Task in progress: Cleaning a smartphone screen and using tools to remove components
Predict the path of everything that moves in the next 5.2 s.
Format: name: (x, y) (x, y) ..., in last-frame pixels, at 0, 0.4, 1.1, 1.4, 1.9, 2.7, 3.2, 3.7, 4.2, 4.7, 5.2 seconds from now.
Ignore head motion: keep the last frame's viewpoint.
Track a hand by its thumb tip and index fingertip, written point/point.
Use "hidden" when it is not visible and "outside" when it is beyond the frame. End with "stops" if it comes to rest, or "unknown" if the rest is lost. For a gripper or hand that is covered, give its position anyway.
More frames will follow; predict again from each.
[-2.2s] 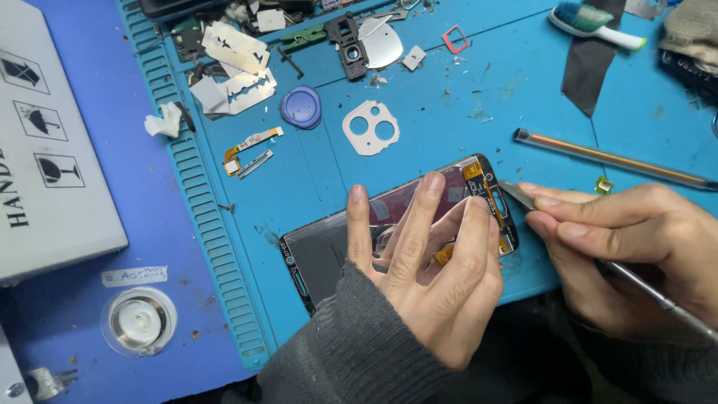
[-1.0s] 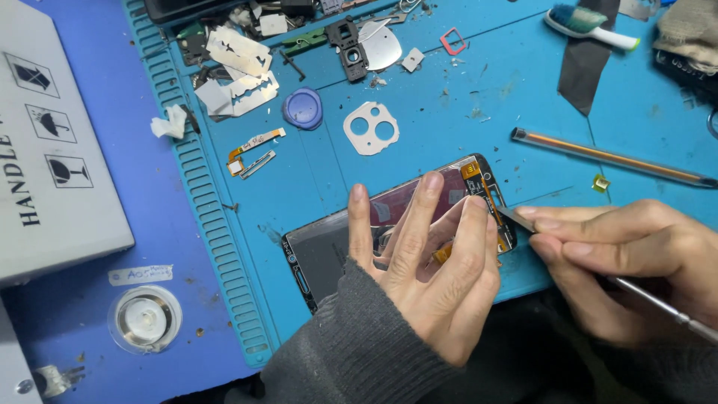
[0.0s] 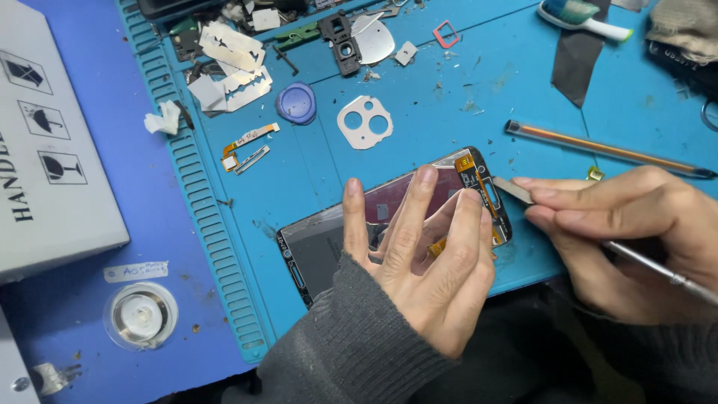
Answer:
metal spatula pry tool: (613, 246) (648, 183) (621, 142) (622, 139) (614, 141) (609, 143) (615, 139) (616, 141) (616, 141) (612, 139) (609, 142)
smartphone screen assembly: (394, 231) (392, 229) (405, 240) stops
left hand: (485, 242)/(484, 221) (480, 255)/(487, 221) (485, 236)/(487, 241) (487, 237)/(494, 230) stops
right hand: (535, 202)/(562, 231) (612, 181)/(652, 152) (616, 133)/(615, 125) (557, 146)/(609, 109) (558, 133)/(607, 112) (542, 132)/(550, 159) (545, 136)/(591, 130) (544, 143)/(594, 127) (542, 139)/(589, 136) (540, 138)/(593, 124) (537, 145)/(599, 125)

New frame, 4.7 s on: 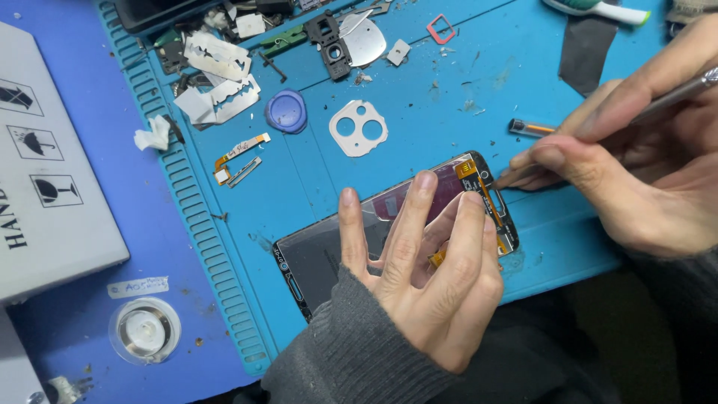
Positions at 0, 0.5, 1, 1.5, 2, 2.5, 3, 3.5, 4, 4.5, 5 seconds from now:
metal spatula pry tool: (617, 128) (613, 132) (616, 137) (615, 142) (613, 145) (612, 143) (640, 174) (632, 278) (634, 290) (626, 296) (628, 306)
left hand: (490, 240)/(485, 237) (487, 249)/(487, 233) (488, 251)/(487, 234) (488, 250)/(486, 233) (488, 245)/(484, 234) (486, 253)/(486, 234) (484, 254)/(483, 234) (497, 243)/(489, 230) (499, 244)/(495, 226) (502, 254)/(497, 231) (502, 258)/(498, 232)
right hand: (538, 130)/(595, 112) (535, 138)/(601, 113) (539, 151)/(599, 122) (534, 162)/(600, 128) (538, 161)/(598, 128) (540, 151)/(605, 122) (598, 174)/(573, 175) (616, 283)/(563, 231) (608, 302)/(567, 242) (598, 279)/(550, 252) (593, 286)/(544, 241)

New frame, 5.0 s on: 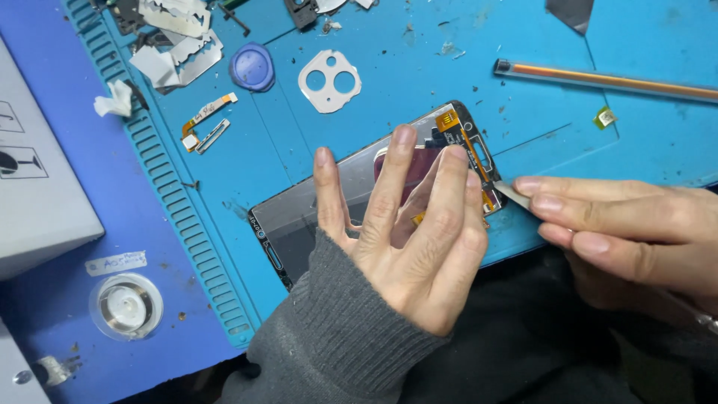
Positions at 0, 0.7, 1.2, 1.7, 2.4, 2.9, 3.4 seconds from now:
metal spatula pry tool: (617, 265) (629, 232) (607, 257) (592, 237) (599, 250) (601, 252) (598, 244)
smartphone screen assembly: (378, 204) (364, 193) (360, 189) (359, 179) (362, 183) stops
left hand: (472, 210)/(472, 187) (429, 197)/(451, 147) (463, 200)/(462, 166) (452, 205)/(462, 157) (456, 202)/(464, 158) stops
right hand: (582, 247)/(532, 205) (560, 210)/(560, 209) (563, 236)/(524, 193) (550, 212)/(514, 181) (549, 216)/(511, 187) (543, 210)/(504, 193) (545, 209)/(506, 190)

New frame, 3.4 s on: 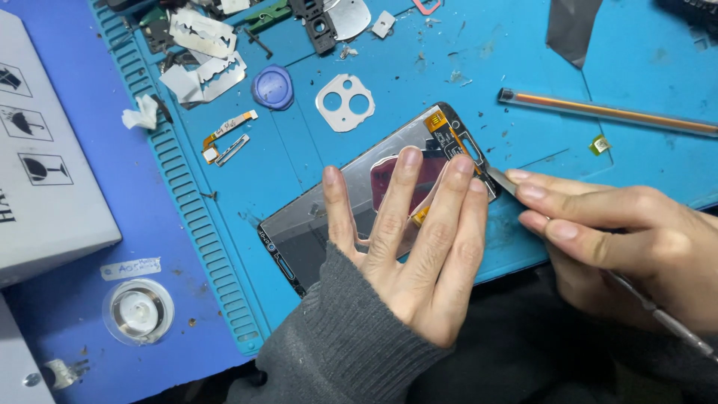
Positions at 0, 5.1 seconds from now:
metal spatula pry tool: (606, 267) (655, 117)
smartphone screen assembly: (378, 206) (339, 268)
left hand: (474, 226)/(480, 184) (390, 262)/(431, 268)
right hand: (553, 230)/(513, 209) (681, 67)/(616, 112)

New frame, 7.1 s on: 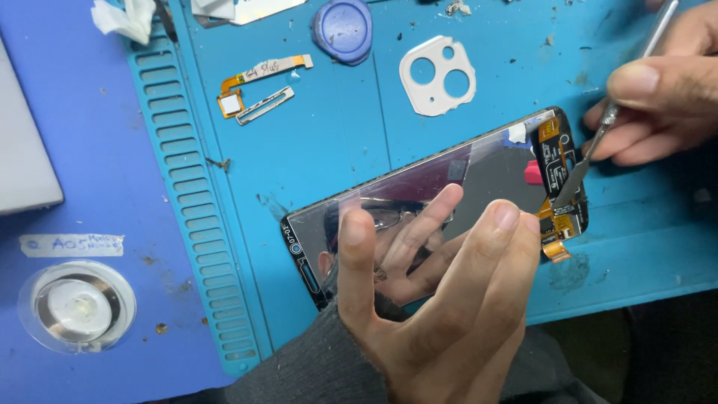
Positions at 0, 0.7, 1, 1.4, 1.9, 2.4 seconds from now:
metal spatula pry tool: (615, 107) (631, 110) (625, 109) (651, 133) (642, 315) (617, 298)
smartphone screen assembly: (434, 218) (434, 217) (435, 219) (438, 221) (435, 205) (452, 197)
left hand: (495, 226)/(539, 229) (501, 226)/(537, 229) (506, 227)/(535, 225) (502, 223)/(533, 225) (502, 208)/(532, 216) (532, 211)/(548, 217)
right hand: (611, 75)/(603, 116) (582, 109)/(595, 102) (412, 206)/(368, 212) (398, 208)/(373, 208) (635, 384)/(641, 312) (655, 356)/(617, 263)

